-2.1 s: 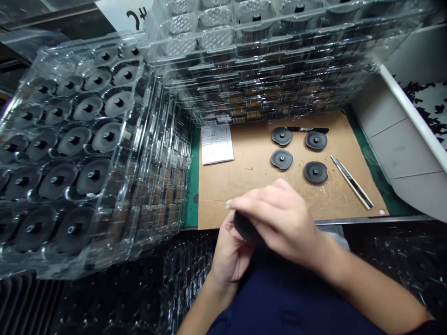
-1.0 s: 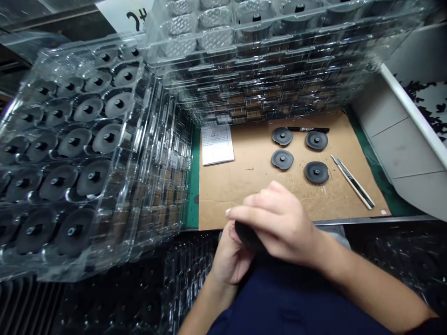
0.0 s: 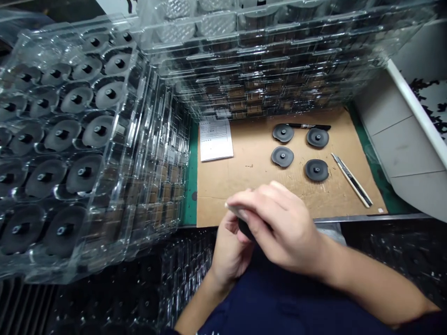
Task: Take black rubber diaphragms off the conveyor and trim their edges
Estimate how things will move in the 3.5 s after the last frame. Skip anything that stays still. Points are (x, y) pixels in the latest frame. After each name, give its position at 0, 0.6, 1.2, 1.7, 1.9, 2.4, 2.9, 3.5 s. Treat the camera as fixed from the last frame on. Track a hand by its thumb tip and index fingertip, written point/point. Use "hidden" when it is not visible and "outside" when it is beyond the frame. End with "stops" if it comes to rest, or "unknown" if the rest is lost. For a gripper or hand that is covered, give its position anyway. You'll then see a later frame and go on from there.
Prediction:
black rubber diaphragm: (245, 226) (252, 230) (251, 222) (247, 218) (244, 215) (238, 211) (239, 206) (270, 213)
cream wedge-shaped sponge: (228, 206) hidden hidden hidden hidden (267, 187) (252, 184) (258, 182)
left hand: (247, 220)/(243, 194) (247, 224)/(252, 212) (228, 221)/(250, 198) unknown
right hand: (250, 230)/(231, 220) (244, 218)/(229, 211) (270, 210)/(262, 208) (247, 219)/(231, 220) (251, 216)/(233, 218) (270, 184)/(264, 181) (262, 192)/(255, 179) (295, 206)/(289, 189)

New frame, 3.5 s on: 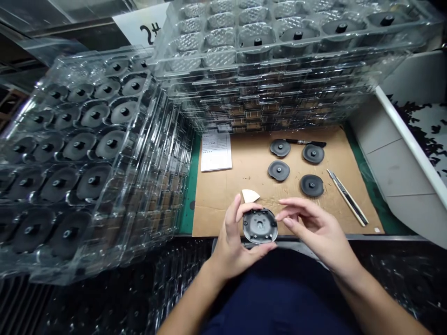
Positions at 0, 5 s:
black rubber diaphragm: (260, 226) (428, 202)
right hand: (284, 221)/(279, 203) (394, 219)/(364, 172)

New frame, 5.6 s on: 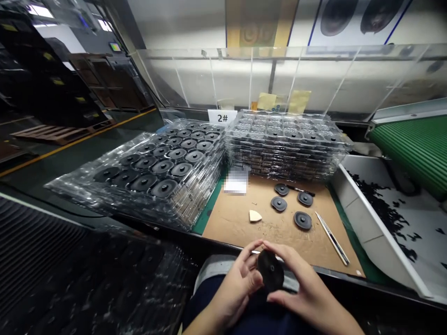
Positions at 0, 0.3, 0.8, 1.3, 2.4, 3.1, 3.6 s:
black rubber diaphragm: (270, 270) (270, 244) (233, 202) (237, 200) stops
cream wedge-shaped sponge: (255, 216) (255, 216) (250, 205) (245, 195) (242, 201) (247, 190) (244, 199)
left hand: (263, 275)/(263, 243) (263, 242)/(267, 228) (227, 200)/(227, 198) (234, 201)/(232, 198) stops
right hand: (269, 296)/(266, 245) (272, 263)/(272, 229) (242, 222)/(238, 220) (248, 199)/(245, 197) (244, 201)/(240, 200) (247, 193)/(243, 193) (245, 200)/(240, 199)

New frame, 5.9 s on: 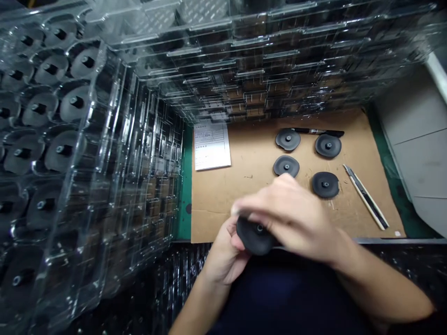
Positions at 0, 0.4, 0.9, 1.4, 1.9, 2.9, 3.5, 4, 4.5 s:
black rubber diaphragm: hidden (248, 222) (251, 225) (253, 228) (251, 214) (257, 229) (252, 225) (258, 231) (248, 232)
cream wedge-shaped sponge: (235, 209) (245, 210) (256, 211) (231, 210) (286, 193) hidden hidden (259, 214) (223, 213)
right hand: (261, 218)/(241, 214) (274, 222)/(266, 217) (264, 216)/(242, 219) (263, 211)/(240, 211) (285, 202)/(276, 187) (264, 219)/(242, 216) (277, 225)/(268, 220) (266, 216)/(245, 215) (260, 208)/(238, 207)

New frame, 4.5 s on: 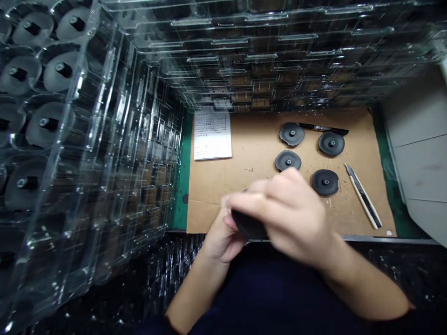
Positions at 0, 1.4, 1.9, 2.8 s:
black rubber diaphragm: (249, 221) (247, 213) (251, 238) (269, 227)
cream wedge-shaped sponge: (226, 201) (287, 200) hidden hidden
left hand: (236, 212)/(256, 189) (240, 232)/(239, 189) (228, 261)/(244, 208) (280, 250)/(249, 207)
right hand: (265, 197)/(241, 195) (292, 201)/(282, 192) (267, 221)/(258, 207) (304, 234)/(297, 216)

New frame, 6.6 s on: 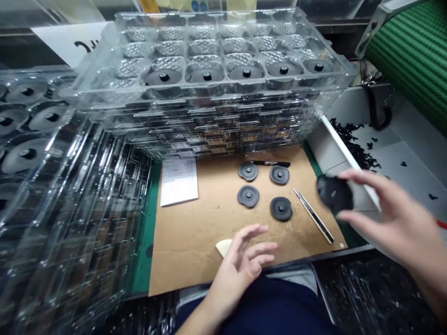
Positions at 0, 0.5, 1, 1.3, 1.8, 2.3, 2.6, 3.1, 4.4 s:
black rubber diaphragm: (335, 195) (239, 282) (211, 277) (194, 278) (186, 291) (188, 290) (184, 286) (189, 286) (240, 280)
cream and black utility knife: (314, 217) (314, 217) (315, 212) (305, 225) (248, 294) (248, 296) (242, 322) (249, 297) (316, 240)
left hand: (261, 264)/(259, 228) (236, 322)/(229, 249) (206, 314)/(202, 251) (200, 310)/(182, 253) (207, 326)/(166, 275) (210, 316)/(165, 277) (201, 318)/(164, 270) (207, 318)/(168, 268) (217, 296)/(246, 267)
right hand: (334, 207)/(345, 172) (263, 302)/(262, 241) (304, 207)/(308, 202) (302, 223)/(300, 207) (250, 295)/(236, 279) (250, 294)/(234, 279) (249, 320)/(230, 305) (252, 297)/(236, 280) (251, 270)/(248, 270)

